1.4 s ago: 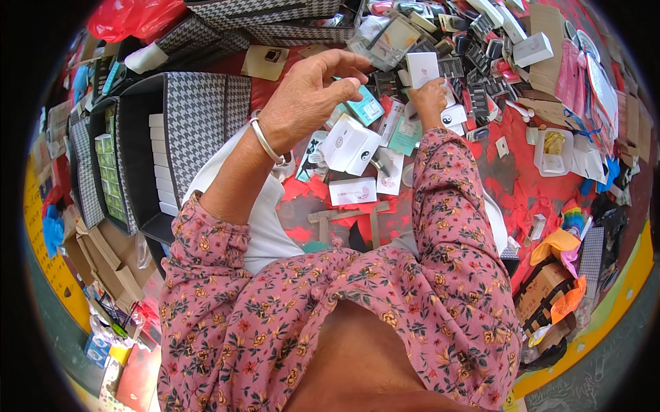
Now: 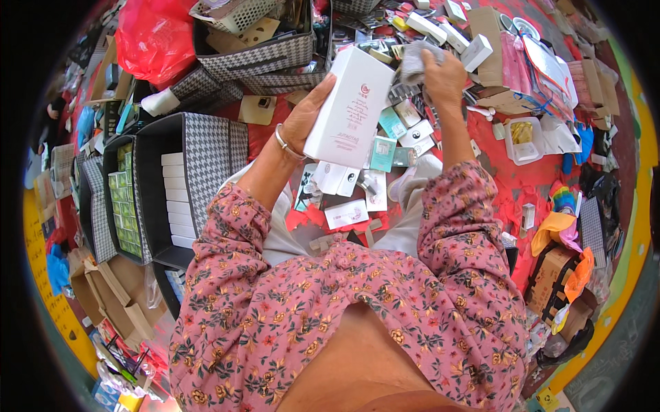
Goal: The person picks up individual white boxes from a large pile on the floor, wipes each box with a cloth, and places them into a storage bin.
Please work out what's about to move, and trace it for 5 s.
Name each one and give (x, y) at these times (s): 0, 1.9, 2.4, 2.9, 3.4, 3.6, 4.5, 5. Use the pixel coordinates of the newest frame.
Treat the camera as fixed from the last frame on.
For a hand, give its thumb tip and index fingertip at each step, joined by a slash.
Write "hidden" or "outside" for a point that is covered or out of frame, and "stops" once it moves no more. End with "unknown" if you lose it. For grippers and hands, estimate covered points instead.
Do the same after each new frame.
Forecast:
white box with red print: (350, 107) (351, 92) (330, 111) (315, 75) (308, 81) (324, 81) (309, 83) (350, 106)
grey wiping cloth: (416, 62) (322, 115) (339, 79) (351, 114) (376, 90) (325, 130) (387, 81) (392, 61)
left hand: (339, 82)/(364, 86) (342, 102)/(348, 80) (317, 83)/(342, 80) (311, 75)/(311, 68) (270, 62)/(311, 55) (296, 66)/(334, 63) (280, 65)/(310, 63) (356, 110)/(351, 84)
right hand: (422, 50)/(431, 56) (338, 77)/(345, 70) (348, 61)/(352, 57) (353, 86)/(356, 85) (383, 62)/(378, 70) (327, 97)/(336, 86) (397, 62)/(406, 59) (396, 43)/(402, 41)

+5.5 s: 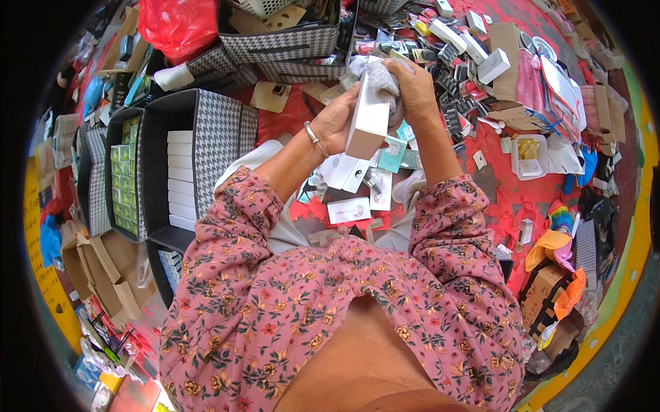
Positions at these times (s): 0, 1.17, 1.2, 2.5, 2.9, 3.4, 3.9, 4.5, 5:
white box with red print: (368, 111) (359, 99) (358, 98) (357, 81) (361, 85) (357, 74) (368, 101) (352, 69) (353, 63)
grey wiping cloth: (384, 84) (426, 80) (424, 77) (395, 114) (398, 108) (343, 103) (437, 69) (397, 135) (364, 123)
left hand: (358, 80)/(388, 90) (352, 77)/(350, 72) (352, 78)/(350, 72) (329, 57)/(363, 63) (337, 61)/(374, 69) (337, 64)/(370, 72) (348, 72)/(390, 86) (318, 51)/(359, 53) (362, 78)/(334, 48)
right hand: (392, 63)/(387, 61) (442, 51)/(433, 49) (443, 49)/(431, 47) (379, 74)/(372, 85) (383, 83)/(393, 82) (348, 87)/(364, 81) (454, 56)/(454, 53) (368, 95)/(357, 101) (356, 95)/(379, 91)

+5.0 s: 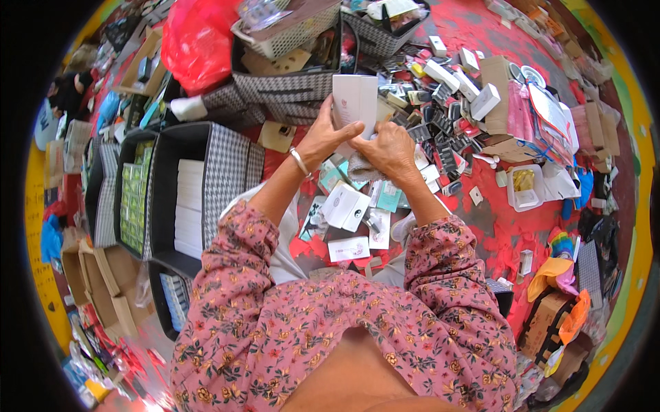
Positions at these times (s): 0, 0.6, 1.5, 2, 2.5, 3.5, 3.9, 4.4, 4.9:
white box with red print: (355, 108) (162, 134) (187, 150) (191, 151) (197, 152) stops
grey wiping cloth: (363, 165) (369, 168) (374, 179) (405, 163) (541, 316) (352, 268) (372, 241) (331, 215) (357, 214)
left hand: (362, 124)/(338, 94) (165, 136)/(166, 128) (204, 138)/(202, 136) (212, 150)/(209, 144) (192, 123)/(170, 104) (330, 103)/(288, 60) (316, 100)/(291, 53) (253, 86)/(214, 67) (269, 84)/(238, 61)
right hand: (357, 139)/(377, 136) (355, 134)/(364, 134) (361, 150)/(370, 151) (407, 127)/(410, 130) (566, 235)/(564, 230) (345, 246)/(328, 228) (357, 227)/(371, 229) (338, 213)/(336, 208) (333, 221)/(334, 210)

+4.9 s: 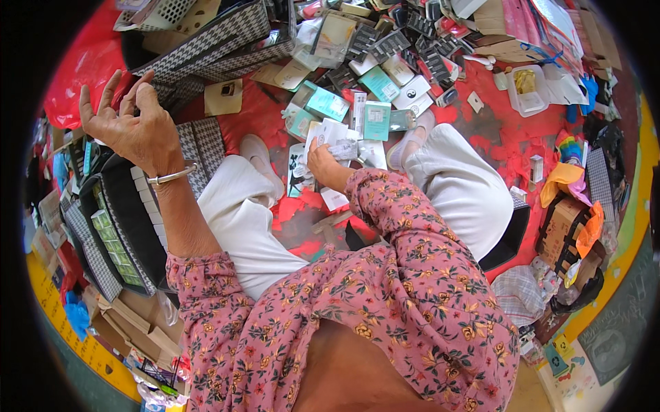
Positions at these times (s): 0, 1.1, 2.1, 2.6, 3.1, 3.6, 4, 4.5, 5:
grey wiping cloth: (340, 150) (407, 58) (407, 55) (409, 48) (410, 61) (377, 93) (371, 127) (404, 98) (447, 63)
white box with yin-yang symbol: hidden (359, 67) (364, 57) (394, 20) (354, 22) (356, 55) (330, 107) (332, 112) (333, 117)
left hand: (143, 82)/(94, 89) (255, 45)/outside (265, 56)/(257, 13) (265, 55)/(250, 20) (324, 53)/(305, 45) (259, 56)/(248, 44) (250, 66)/(245, 51) (317, 70)/(309, 51) (239, 40)/(249, 23)
right hand: (316, 167)/(313, 154) (367, 58)/(367, 50) (372, 53)/(370, 46) (404, 29)/(395, 30) (368, 32)/(361, 37) (365, 81)/(380, 67) (347, 116)/(349, 110) (350, 113)/(353, 103) (460, 36)/(440, 42)

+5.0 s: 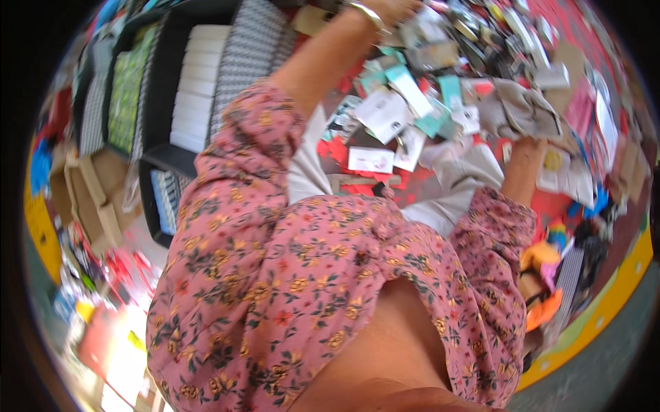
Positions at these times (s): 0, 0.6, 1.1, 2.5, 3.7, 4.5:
grey wiping cloth: (518, 111) (406, 136) (431, 116) (387, 172) (488, 115) (437, 75)
white box with yin-yang symbol: (408, 91) (408, 91) (425, 83) (389, 69) (425, 88) (425, 88)
white box with red print: (408, 149) (408, 149) (408, 149) (408, 149) (481, 69) (474, 53)
left hand: outside outside outside (394, 79)/(365, 54) (442, 49)/(432, 58) (436, 35)/(462, 51)
right hand: (538, 100)/(522, 96) (413, 123)/(424, 116) (430, 97)/(437, 96) (395, 160)/(417, 159) (489, 75)/(470, 82) (447, 48)/(466, 44)

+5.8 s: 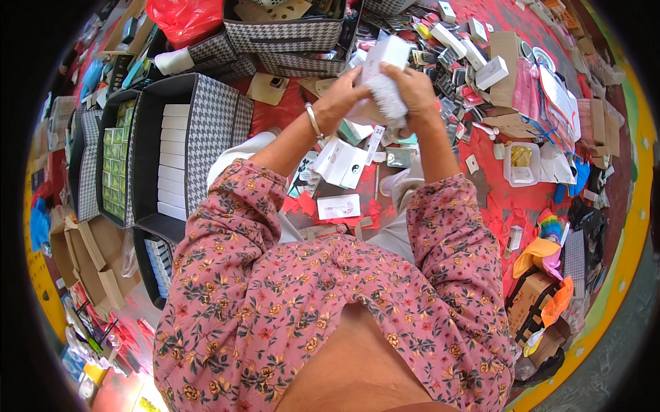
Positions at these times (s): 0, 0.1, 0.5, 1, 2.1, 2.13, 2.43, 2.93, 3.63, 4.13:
grey wiping cloth: (387, 101) (413, 102) (412, 70) (388, 108) (457, 69) (459, 68) (355, 73) (386, 68) (391, 74) (401, 85)
white box with red print: (381, 77) (385, 78) (369, 84) (355, 73) (353, 63) (353, 62) (354, 71) (356, 101) (372, 84) (364, 83)
left hand: (376, 83)/(375, 71) (367, 75)/(369, 68) (359, 72)/(374, 76) (351, 65)/(346, 52) (331, 47)/(375, 51) (332, 46)/(377, 51) (335, 60)/(369, 60) (344, 69)/(376, 75) (378, 77)/(375, 63) (352, 66)/(379, 72)
right hand: (385, 66)/(384, 74) (397, 62)/(389, 71) (431, 40)/(430, 44) (396, 73)/(400, 79) (486, 63)/(461, 43) (493, 64)/(466, 40) (351, 78)/(357, 42) (368, 84)/(361, 64) (388, 55)/(380, 62) (426, 53)/(415, 57)

